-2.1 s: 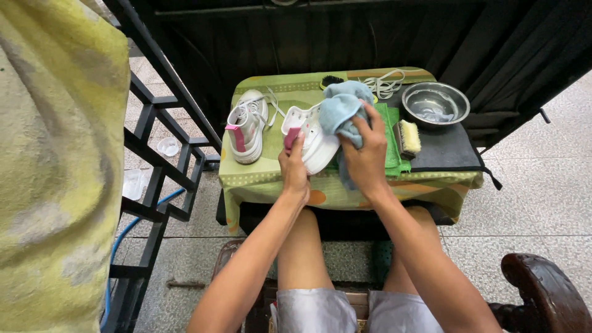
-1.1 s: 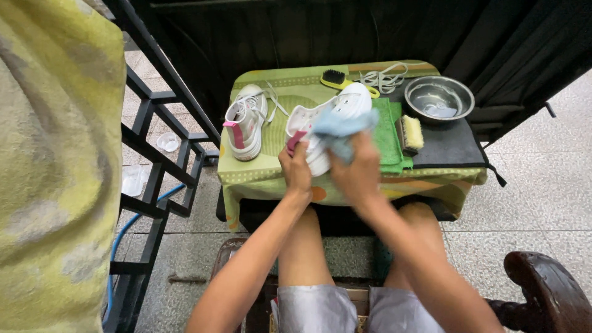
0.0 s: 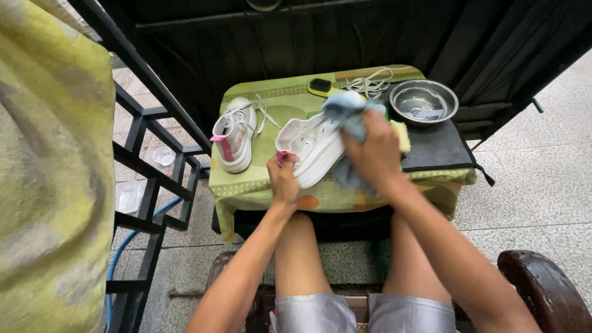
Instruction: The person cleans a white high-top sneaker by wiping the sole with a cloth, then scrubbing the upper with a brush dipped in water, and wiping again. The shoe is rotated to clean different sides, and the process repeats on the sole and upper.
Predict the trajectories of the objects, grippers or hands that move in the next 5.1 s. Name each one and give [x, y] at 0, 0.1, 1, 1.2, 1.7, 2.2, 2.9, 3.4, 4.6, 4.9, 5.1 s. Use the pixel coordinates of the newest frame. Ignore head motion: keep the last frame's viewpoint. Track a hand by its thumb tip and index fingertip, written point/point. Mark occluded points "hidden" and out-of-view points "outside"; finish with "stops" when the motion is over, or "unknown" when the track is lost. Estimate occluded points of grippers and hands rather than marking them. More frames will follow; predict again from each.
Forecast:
unlaced white high-top sneaker: [319, 143] [321, 141] [350, 155] [343, 185] [329, 184] [335, 187] [339, 190] [344, 195] [361, 216] [361, 210] [361, 218]
light blue cloth: [348, 120] [364, 103] [327, 133] stops
block scrub brush with pale yellow bristles: [402, 137] [402, 137] [402, 137] [402, 137] [400, 135] [428, 91] [450, 36] [449, 48] [349, 160] [360, 154] [353, 162]
left hand: [296, 158]/[294, 161] [298, 156]/[295, 158] [284, 147]/[308, 125] [315, 158]/[346, 149] [304, 149]/[338, 143] [310, 156]/[342, 149] [322, 169]/[344, 159] [355, 187]/[346, 151] [327, 157]/[334, 156] [329, 160]/[348, 157] [332, 153]/[345, 150]
right hand: [341, 131]/[356, 123] [354, 102]/[369, 99] [354, 128]/[340, 119] [336, 160]/[332, 152] [393, 150]/[412, 134] [420, 90]/[434, 77] [443, 47]/[458, 25] [443, 60]/[461, 25] [345, 190]/[354, 153] [348, 180]/[364, 149] [342, 190]/[360, 157]

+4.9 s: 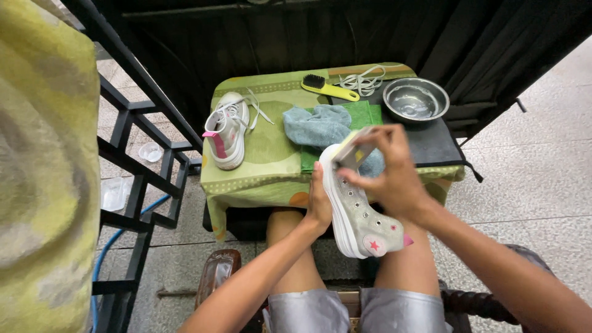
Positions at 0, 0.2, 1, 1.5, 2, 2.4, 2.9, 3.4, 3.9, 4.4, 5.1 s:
unlaced white high-top sneaker: [354, 205] [354, 213] [352, 200] [347, 204] [353, 198] [353, 199] [345, 211] [340, 212] [346, 199] [344, 202] [337, 208]
block scrub brush with pale yellow bristles: [354, 149] [347, 157] [375, 127] [354, 156] [369, 126] [373, 126] [350, 160] [353, 158] [376, 135] [372, 138] [357, 165]
left hand: [323, 155]/[341, 152] [326, 148]/[338, 145] [331, 159]/[347, 153] [326, 150]/[346, 146] [357, 178]/[355, 166] [363, 207]/[351, 152] [363, 197]/[341, 148] [358, 189]/[340, 143] [354, 190]/[341, 145] [356, 190]/[342, 145] [351, 190]/[339, 145]
right hand: [341, 175]/[358, 145] [335, 186]/[354, 152] [362, 149]/[382, 118] [347, 192]/[353, 153] [358, 155]/[369, 116] [359, 153]/[370, 119] [349, 196]/[351, 153] [347, 188]/[349, 150] [361, 161]/[370, 126] [355, 165]/[363, 130] [349, 197]/[353, 161]

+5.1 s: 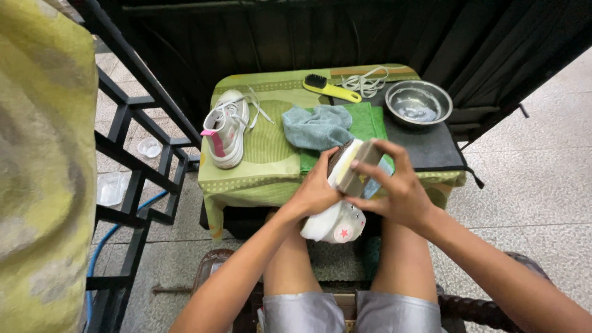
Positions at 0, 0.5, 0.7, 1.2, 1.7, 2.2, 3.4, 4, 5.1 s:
unlaced white high-top sneaker: [337, 211] [339, 203] [338, 210] [340, 203] [341, 202] [343, 203] [347, 179] [351, 186] [349, 187]
block scrub brush with pale yellow bristles: [358, 168] [374, 147] [359, 164] [369, 154] [372, 150] [379, 142] [393, 149] [392, 160] [396, 155]
left hand: [351, 194]/[340, 147] [351, 193]/[340, 148] [354, 193]/[339, 146] [352, 192]/[339, 147] [351, 192]/[338, 147] [352, 194]/[341, 147] [340, 203]/[354, 148] [340, 210]/[362, 159] [350, 211]/[360, 155]
right hand: [348, 200]/[353, 164] [361, 174]/[374, 139] [349, 198]/[355, 161] [364, 168]/[370, 140] [360, 176]/[369, 141] [367, 169]/[376, 135] [382, 174]/[390, 139] [387, 191]/[386, 150] [393, 184]/[396, 141]

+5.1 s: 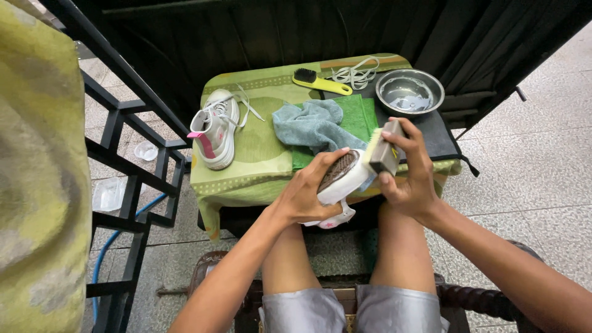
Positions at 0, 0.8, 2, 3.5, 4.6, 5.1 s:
unlaced white high-top sneaker: [339, 183] [337, 184] [338, 200] [333, 197] [351, 196] [351, 198]
block scrub brush with pale yellow bristles: [383, 149] [378, 150] [391, 135] [381, 139] [378, 145] [370, 156]
left hand: [341, 208]/[349, 151] [339, 201]/[338, 141] [342, 202]/[336, 148] [341, 195]/[351, 174] [350, 197]/[339, 145] [349, 194]/[337, 146]
right hand: [381, 179]/[383, 135] [363, 180]/[385, 142] [375, 157]/[398, 124] [366, 166]/[387, 133] [374, 155]/[387, 131] [361, 175]/[380, 143]

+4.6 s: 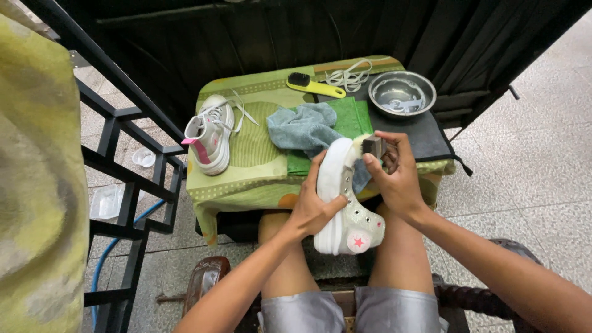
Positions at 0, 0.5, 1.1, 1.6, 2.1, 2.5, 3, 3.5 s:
unlaced white high-top sneaker: [344, 199] [344, 201] [341, 196] [334, 189] [333, 195] [331, 183] [328, 189] [347, 202]
block scrub brush with pale yellow bristles: [370, 148] [362, 158] [370, 157] [371, 151] [359, 167] [367, 165] [371, 182] [375, 173]
left hand: [343, 200]/[331, 149] [342, 197]/[330, 149] [337, 195]/[326, 143] [335, 204]/[332, 144] [341, 205]/[336, 146] [326, 205]/[338, 157] [328, 209]/[334, 157] [340, 234]/[344, 175]
right hand: [366, 158]/[379, 134] [353, 178]/[371, 146] [362, 168]/[375, 141] [355, 180]/[374, 143] [348, 204]/[357, 161] [363, 206]/[361, 158] [372, 228]/[361, 173] [393, 186]/[359, 155]

